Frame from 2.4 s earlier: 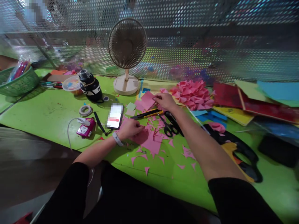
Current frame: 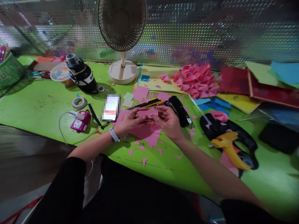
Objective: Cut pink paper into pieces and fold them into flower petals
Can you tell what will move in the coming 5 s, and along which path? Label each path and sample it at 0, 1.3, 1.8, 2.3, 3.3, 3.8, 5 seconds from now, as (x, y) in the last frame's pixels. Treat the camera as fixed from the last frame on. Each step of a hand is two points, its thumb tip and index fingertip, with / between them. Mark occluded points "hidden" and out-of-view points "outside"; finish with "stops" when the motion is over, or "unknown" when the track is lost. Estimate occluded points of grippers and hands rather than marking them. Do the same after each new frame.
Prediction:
small pink paper sheet: (147, 114) (148, 114) (147, 114) (155, 107) (146, 116) (146, 114) (149, 113)
left hand: (148, 117)/(147, 110) (147, 115)/(144, 105) (148, 119)/(145, 105) (141, 110)/(138, 99) (146, 115)/(142, 116) (147, 118)/(144, 118) (146, 117)/(147, 118)
right hand: (152, 116)/(156, 108) (151, 117)/(153, 118) (151, 118)/(154, 121) (158, 111)/(163, 115) (152, 123)/(147, 122) (148, 116)/(149, 116) (155, 111)/(157, 113)

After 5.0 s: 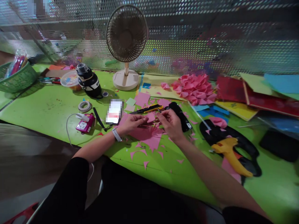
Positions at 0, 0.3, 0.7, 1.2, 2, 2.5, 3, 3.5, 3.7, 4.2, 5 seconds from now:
small pink paper sheet: (151, 117) (151, 123) (149, 123) (149, 121) (139, 107) (141, 108) (144, 112) (145, 114) (147, 115) (146, 114) (149, 117)
black-handled scissors: (166, 117) (166, 117) (166, 117) (166, 117) (166, 117) (166, 120) (166, 115) (155, 123) (154, 123) (153, 126) (157, 122)
left hand: (148, 120)/(149, 121) (151, 124)/(150, 127) (152, 128)/(151, 130) (152, 125)/(149, 128) (141, 106)/(138, 108) (142, 110)/(139, 111) (143, 114)/(142, 113) (146, 115)/(144, 116) (148, 117)/(146, 119) (146, 117)/(145, 117) (149, 118)/(148, 122)
right hand: (156, 114)/(158, 117) (152, 119)/(155, 125) (152, 121)/(156, 127) (149, 122)/(153, 129) (168, 108)/(168, 114) (168, 126)/(171, 122) (169, 124)/(172, 116) (159, 131)/(160, 121) (156, 129)/(158, 122) (155, 131)/(158, 126) (156, 128)/(159, 124)

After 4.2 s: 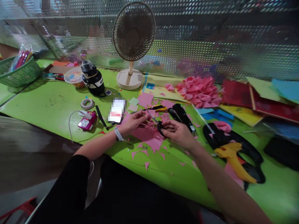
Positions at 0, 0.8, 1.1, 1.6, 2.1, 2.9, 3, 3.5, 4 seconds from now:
black-handled scissors: (158, 126) (162, 122) (165, 123) (159, 125) (157, 125) (160, 125) stops
left hand: (150, 117)/(149, 117) (153, 118)/(151, 122) (147, 113)/(148, 115) stops

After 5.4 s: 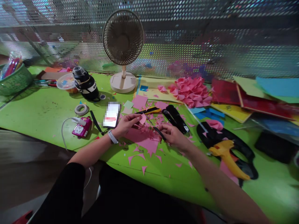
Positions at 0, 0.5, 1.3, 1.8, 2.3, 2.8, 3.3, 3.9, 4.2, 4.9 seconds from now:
small pink paper sheet: (143, 119) (143, 119) (139, 113) (138, 117) (138, 120) (138, 118) (138, 118) (146, 148) (146, 146) (140, 118)
black-handled scissors: (157, 130) (157, 131) (157, 102) (149, 103) (147, 101) stops
left hand: (142, 118)/(143, 117) (142, 119)/(143, 117) (136, 113)/(138, 114) unknown
right hand: (153, 133)/(157, 134) (153, 133)/(158, 134) (158, 106)/(160, 106) (152, 104)/(154, 102) (149, 103)/(151, 101) (161, 120)/(159, 119) (158, 122)/(155, 121) (115, 120)/(113, 111) (119, 118)/(116, 109) (158, 123)/(156, 120)

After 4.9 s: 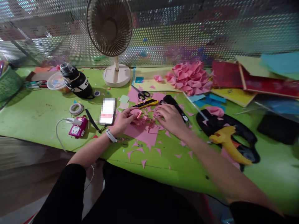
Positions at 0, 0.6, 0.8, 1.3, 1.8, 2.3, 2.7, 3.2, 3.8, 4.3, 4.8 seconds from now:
small pink paper sheet: (136, 113) (135, 111) (134, 110) (136, 112) (125, 104) (126, 104) (127, 105) (129, 105) (133, 108) (136, 114) (138, 112)
left hand: (139, 114)/(139, 109) (136, 111)/(134, 108) (136, 110)/(133, 107) (136, 110)/(131, 111) (128, 104)/(125, 103) (128, 103)/(125, 98) (129, 104)/(126, 98) (129, 105)/(126, 100) (133, 109)/(131, 104) (138, 115)/(137, 111) (135, 112)/(136, 108)
right hand: (155, 116)/(153, 114) (161, 114)/(157, 112) (177, 106)/(172, 104) (163, 107)/(160, 108) (178, 100)/(176, 99) (182, 100)/(182, 99) (182, 100)/(183, 99) (142, 119)/(144, 119) (137, 122)/(138, 123) (138, 112)/(139, 107) (140, 111)/(141, 104)

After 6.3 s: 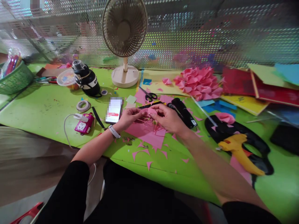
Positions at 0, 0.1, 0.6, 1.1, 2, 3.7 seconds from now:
small pink paper sheet: (151, 112) (151, 112) (151, 112) (150, 112) (149, 113) (154, 127)
left hand: (147, 113)/(144, 115) (147, 113)/(144, 115) (147, 112)/(145, 114) (146, 113)/(144, 115) (146, 114)/(143, 115) (151, 126)/(148, 127)
right hand: (149, 114)/(148, 110) (149, 114)/(149, 110) (150, 112)/(148, 110) (149, 112)/(148, 109) (149, 113)/(147, 107) (163, 98)/(161, 99)

